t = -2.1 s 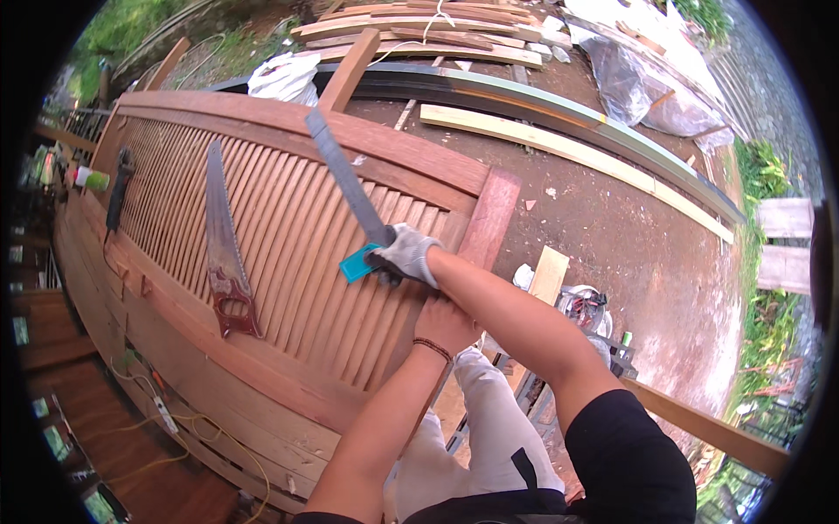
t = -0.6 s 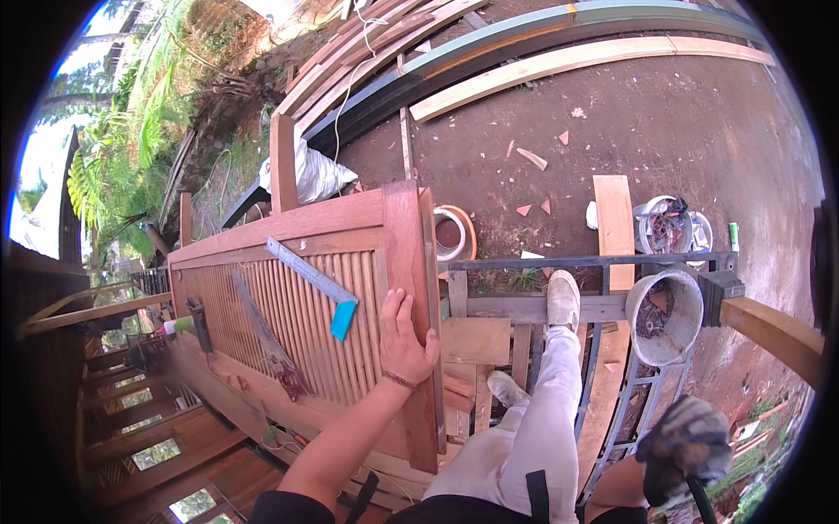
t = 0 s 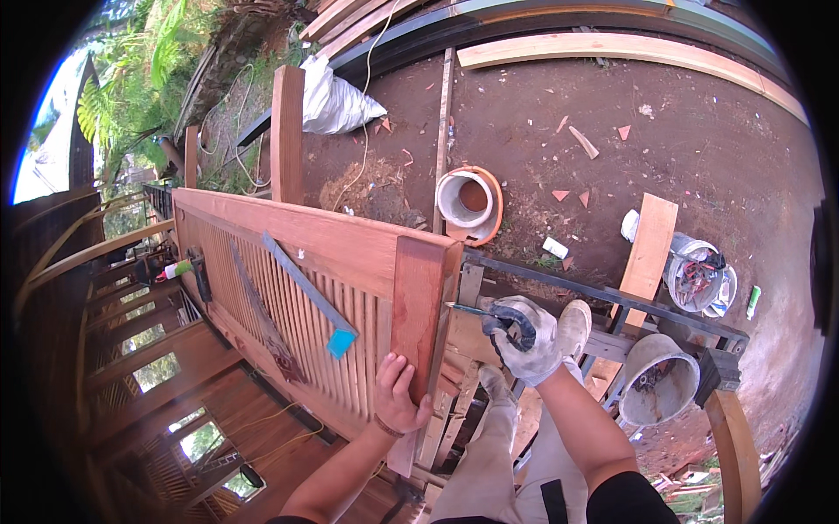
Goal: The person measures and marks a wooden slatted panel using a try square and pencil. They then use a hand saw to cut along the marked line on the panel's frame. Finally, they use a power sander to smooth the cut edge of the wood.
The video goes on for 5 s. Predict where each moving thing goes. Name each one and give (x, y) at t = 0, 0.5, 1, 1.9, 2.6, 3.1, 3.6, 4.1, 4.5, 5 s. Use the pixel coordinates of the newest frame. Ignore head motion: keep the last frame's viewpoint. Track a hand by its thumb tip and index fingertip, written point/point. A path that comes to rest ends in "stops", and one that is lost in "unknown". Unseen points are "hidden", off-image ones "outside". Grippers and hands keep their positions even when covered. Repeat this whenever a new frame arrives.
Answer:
reddish wooden plank: (412, 360) (418, 353) (431, 363) (435, 362) (439, 363) (440, 363) (440, 359) (439, 355) (436, 354) (442, 349)
dark pencil: (472, 310) (476, 260) hidden hidden hidden hidden hidden hidden hidden hidden
left hand: (426, 394)/(409, 366) (433, 395)/(420, 368) (442, 391)/(436, 364) (443, 389)/(440, 363) (449, 392)/(444, 362) (450, 392)/(444, 363) (443, 390)/(439, 364) stops
right hand: (498, 328)/(493, 305) (501, 270)/(477, 248) (528, 249)/(510, 243) (506, 258)/(504, 252) (508, 243)/(506, 241) (517, 249)/(510, 248) (513, 249)/(501, 240) (523, 248)/(513, 240) (497, 260)/(485, 256) (502, 254)/(492, 252)

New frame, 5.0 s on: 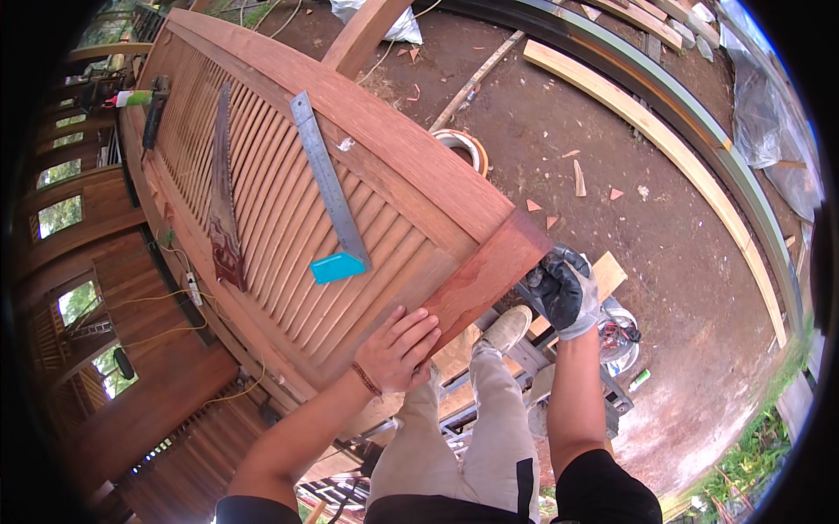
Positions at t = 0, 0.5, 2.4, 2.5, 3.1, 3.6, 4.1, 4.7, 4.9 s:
reddish wooden plank: (446, 314) (443, 316) (384, 417) (383, 420) (376, 413) (372, 402) (373, 402) (375, 404) (380, 399)
dark pencil: hidden hidden (363, 409) (360, 409) (346, 401) hidden hidden (350, 403) (352, 429)
left hand: (425, 359)/(438, 330) (424, 360)/(437, 329) (437, 345)/(453, 324) (434, 344)/(449, 323) (434, 328)/(444, 303) (441, 331)/(450, 304) (445, 328)/(452, 301) (444, 325)/(452, 294) (437, 324)/(446, 298)
right hand: (552, 259)/(540, 251) (545, 257)/(540, 246) (381, 421)/(378, 411) (376, 423)/(373, 412) (346, 408)/(342, 395) (344, 400)/(341, 388) (349, 404)/(343, 395) (367, 414)/(360, 405) (369, 430)/(364, 420)

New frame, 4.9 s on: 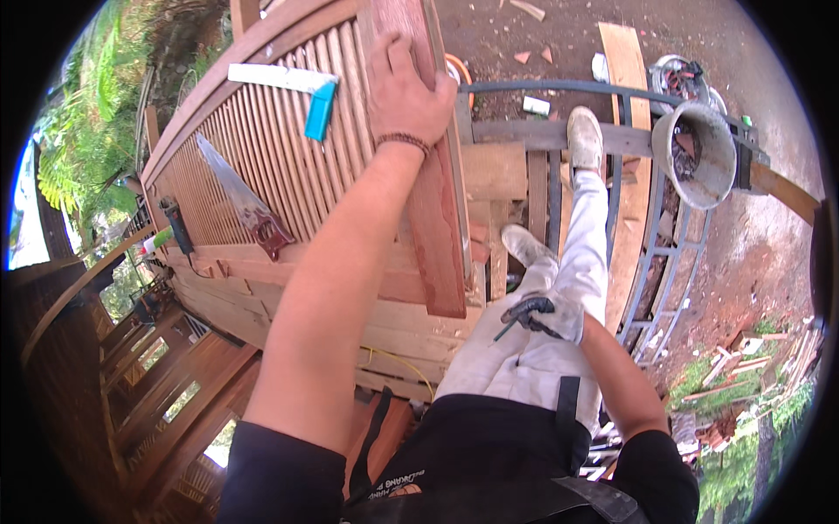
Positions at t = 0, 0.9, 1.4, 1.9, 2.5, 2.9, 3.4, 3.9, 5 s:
reddish wooden plank: (427, 157) (370, 134) (381, 154) (381, 154) (381, 154) (381, 154) (413, 123) (317, 162) (274, 317)
dark pencil: (506, 329) (572, 286) (588, 266) hidden hidden hidden hidden hidden hidden
small triangular wood offcuts: (216, 269) (216, 269) (216, 269) (216, 269) (216, 269) (216, 269) (216, 269) (216, 269) (250, 288)
left hand: (435, 75)/(402, 38) (369, 134)/(366, 123) (349, 190)/(345, 181) (362, 213)/(349, 204) (369, 212)/(354, 207) (368, 214)/(355, 207) (378, 230)/(371, 218) (274, 304)/(268, 298) (256, 289)/(254, 283)
right hand: (526, 314)/(513, 309) (593, 283)/(586, 280) (607, 268)/(596, 257) outside outside unknown

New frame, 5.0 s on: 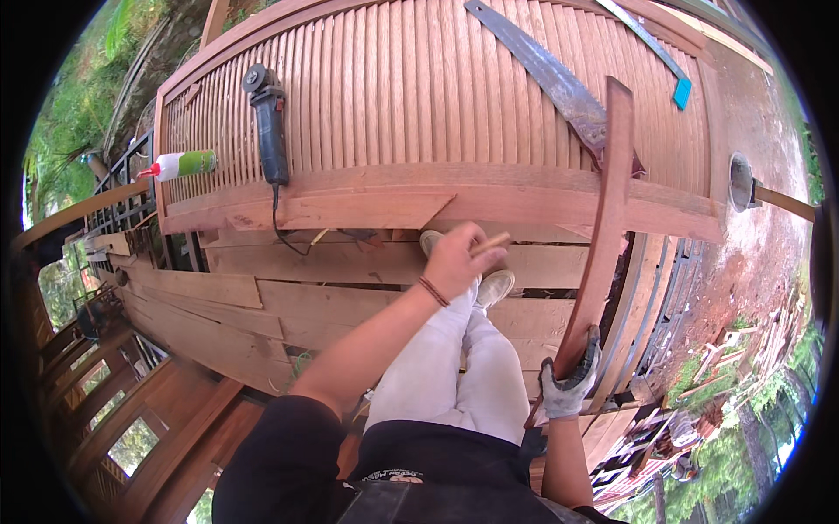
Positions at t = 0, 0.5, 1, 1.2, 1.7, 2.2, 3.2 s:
reddish wooden plank: (600, 269) (541, 258) (212, 201) (210, 210) (279, 220) (331, 210) (340, 205)
angle grinder: (269, 124) (269, 124) (269, 124) (269, 108) (404, 224) (467, 358) (415, 331)
left hand: (495, 246)/(474, 241) (517, 240)/(503, 224) (249, 211)/(214, 187) (236, 230)/(207, 201) (306, 245)/(303, 188) (362, 227)/(376, 187) (373, 355)/(381, 340)
right hand: (549, 365)/(592, 333) (513, 358)/(549, 333) (308, 188)/(331, 151) (275, 142)/(312, 106) (403, 246)/(431, 230) (449, 354)/(471, 353) (445, 340)/(429, 303)

